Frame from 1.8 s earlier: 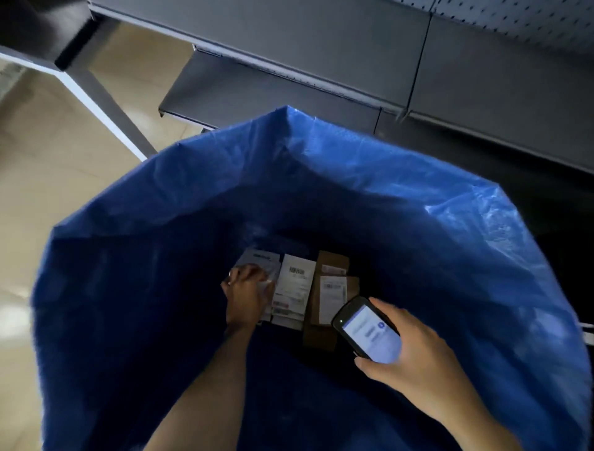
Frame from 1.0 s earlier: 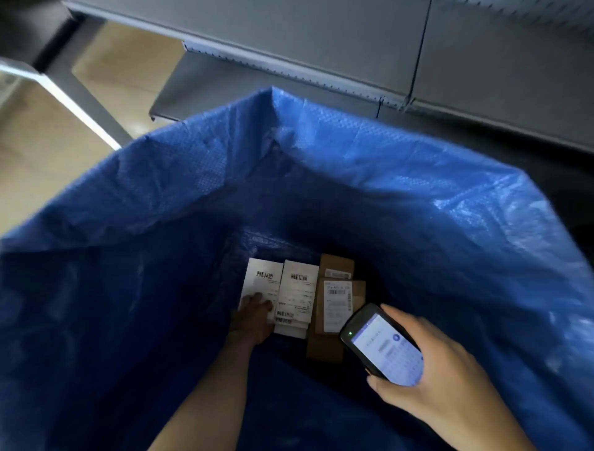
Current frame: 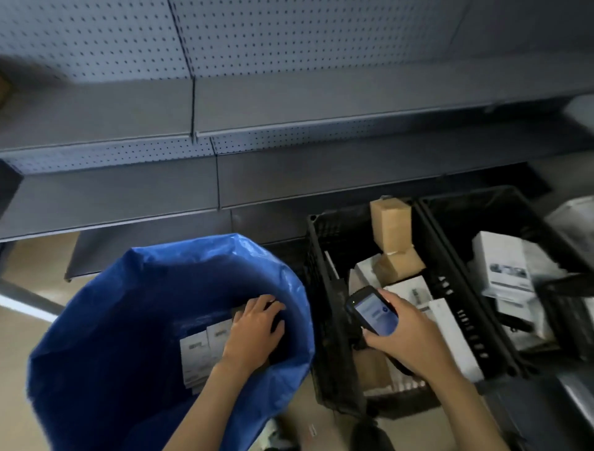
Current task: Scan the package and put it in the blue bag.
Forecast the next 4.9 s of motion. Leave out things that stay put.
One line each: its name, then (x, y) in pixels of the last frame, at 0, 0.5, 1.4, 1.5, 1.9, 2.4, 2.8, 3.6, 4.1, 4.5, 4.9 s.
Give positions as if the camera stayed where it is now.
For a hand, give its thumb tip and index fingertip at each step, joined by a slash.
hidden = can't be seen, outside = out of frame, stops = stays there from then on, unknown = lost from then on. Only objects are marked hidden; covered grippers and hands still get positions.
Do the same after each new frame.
black handheld scanner: (374, 312) (485, 312) (544, 325) (541, 324) (500, 304) (465, 306) (466, 301) (374, 288) (271, 307) (250, 314) (246, 323)
white box with barcode label: (450, 339) (450, 339) (431, 351) (430, 351) (412, 331) (390, 311) (385, 303) (285, 300) (178, 335) (182, 351) (209, 344)
left hand: (281, 321)/(284, 306) (388, 311)/(390, 293) (445, 313)/(439, 305) (438, 313)/(433, 306) (414, 315)/(410, 306) (390, 303)/(389, 297) (384, 294)/(381, 289) (264, 300)/(258, 291) (158, 334)/(147, 324) (173, 346)/(174, 335) (194, 342)/(199, 328)
right hand: (362, 333)/(375, 292) (474, 328)/(484, 290) (538, 343)/(538, 305) (536, 342)/(534, 304) (498, 324)/(490, 284) (473, 327)/(448, 291) (469, 319)/(449, 283) (372, 314)/(357, 266) (270, 338)/(262, 288) (247, 341)/(244, 297) (239, 341)/(241, 299)

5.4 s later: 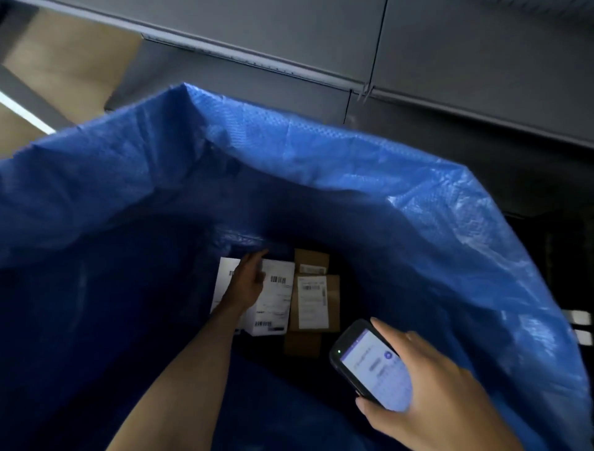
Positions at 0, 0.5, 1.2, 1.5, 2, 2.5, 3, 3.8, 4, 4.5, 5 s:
black handheld scanner: (373, 368) (384, 382) outside outside outside outside outside outside outside hidden hidden
left hand: (259, 276)/(265, 251) (276, 313)/(272, 285) (282, 339)/(289, 299) (359, 404)/(370, 354) outside outside outside outside outside outside unknown
right hand: (349, 403)/(373, 301) (359, 412)/(388, 315) outside/(539, 448) outside outside outside outside outside outside unknown

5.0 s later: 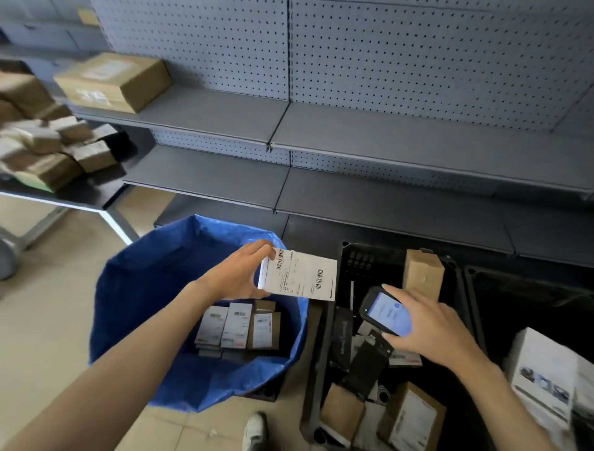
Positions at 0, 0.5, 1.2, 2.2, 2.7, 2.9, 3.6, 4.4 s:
black handheld scanner: (387, 312) (277, 293) (246, 294) (252, 300) (286, 325) (322, 342) (472, 395) (520, 393)
white box with barcode label: (299, 274) (219, 280) (207, 309) (215, 320) stops
left hand: (272, 293)/(276, 256) (194, 304)/(183, 276) (210, 320)/(191, 314) (216, 329)/(214, 318) (238, 309)/(241, 299) (263, 304)/(268, 292) (369, 339)/(377, 328) (457, 268)/(427, 256)
right hand: (383, 334)/(386, 283) (270, 314)/(277, 271) (237, 312)/(248, 278) (240, 319)/(256, 282) (273, 344)/(294, 302) (307, 361)/(331, 318) (457, 414)/(483, 370) (504, 408)/(528, 364)

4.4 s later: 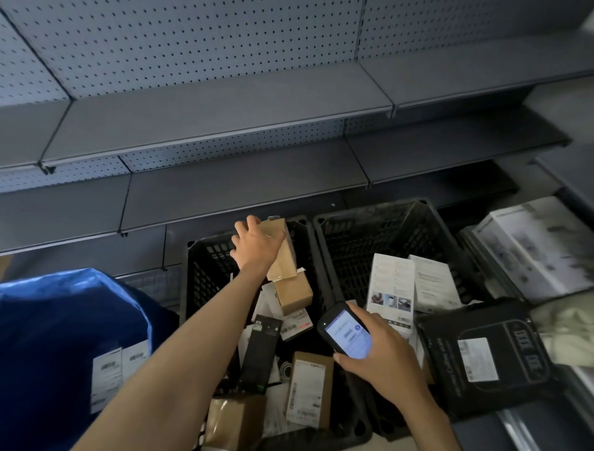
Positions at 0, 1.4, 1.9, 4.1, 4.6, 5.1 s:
black handheld scanner: (346, 332) (292, 308) (248, 318) (66, 378) (101, 380) (213, 369)
taped brown cardboard box: (278, 249) (209, 292) (157, 306) (147, 365) stops
left hand: (286, 228)/(261, 226) (206, 269)/(206, 262) (139, 279)/(142, 273) (135, 363)/(137, 352) (67, 362)/(73, 351) (138, 332)/(145, 320)
right hand: (335, 355)/(351, 299) (301, 340)/(286, 281) (254, 349)/(240, 288) (56, 405)/(64, 345) (83, 414)/(113, 345) (196, 401)/(222, 339)

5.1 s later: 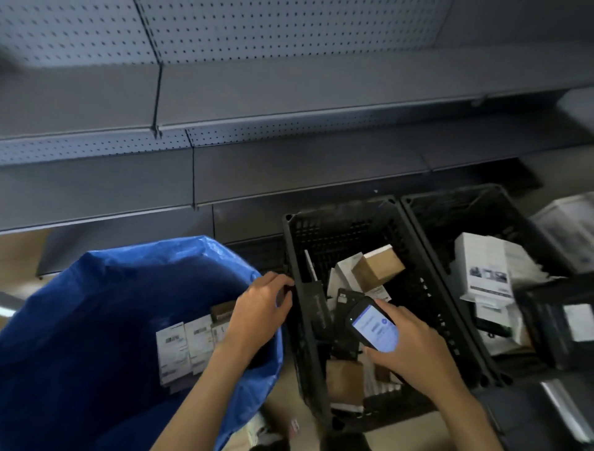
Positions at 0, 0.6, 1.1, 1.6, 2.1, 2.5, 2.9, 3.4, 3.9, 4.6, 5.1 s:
black handheld scanner: (373, 325) (478, 309) (490, 306) (482, 292) (464, 283) (463, 288) (467, 282) (465, 280) (456, 279) (285, 303) (211, 316)
small brown box with white label: (378, 267) (384, 266) (377, 277) (379, 275) (357, 275) (348, 280) (350, 278) (351, 281) (341, 279) (195, 302) (158, 325)
left hand: (290, 293)/(292, 283) (399, 258)/(385, 243) (401, 264)/(371, 261) (399, 294)/(386, 269) (374, 308)/(375, 275) (365, 315)/(357, 271) (359, 312)/(359, 277) (353, 312)/(359, 284) (345, 310)/(347, 280) (200, 345)/(176, 322) (170, 349)/(144, 342)
right hand: (365, 353)/(373, 300) (470, 327)/(476, 279) (484, 324)/(485, 281) (476, 312)/(475, 266) (472, 307)/(450, 255) (480, 311)/(441, 263) (481, 305)/(443, 256) (484, 304)/(442, 254) (475, 302)/(432, 251) (292, 334)/(269, 277) (211, 345)/(204, 294)

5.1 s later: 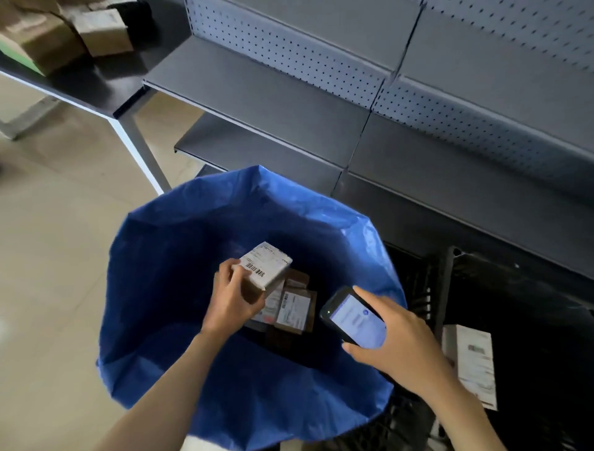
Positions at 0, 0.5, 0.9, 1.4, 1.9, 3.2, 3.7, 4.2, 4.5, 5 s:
black handheld scanner: (355, 319) (335, 302) (337, 307) (373, 341) (528, 448) outside outside outside outside outside
small brown box with white label: (263, 267) (263, 279) (267, 290) stops
flat brown box with white label: outside outside outside outside outside outside outside outside (533, 420) (540, 396)
left hand: (265, 299)/(250, 277) (272, 305)/(260, 290) (271, 319)/(267, 298) (276, 318)/(282, 299) (377, 342)/(386, 323) outside outside outside outside/(547, 434) (534, 446)/(558, 411)
right hand: (344, 352)/(353, 286) (322, 329)/(336, 275) (326, 333)/(340, 280) (355, 370)/(382, 308) outside/(539, 415) outside outside outside outside outside

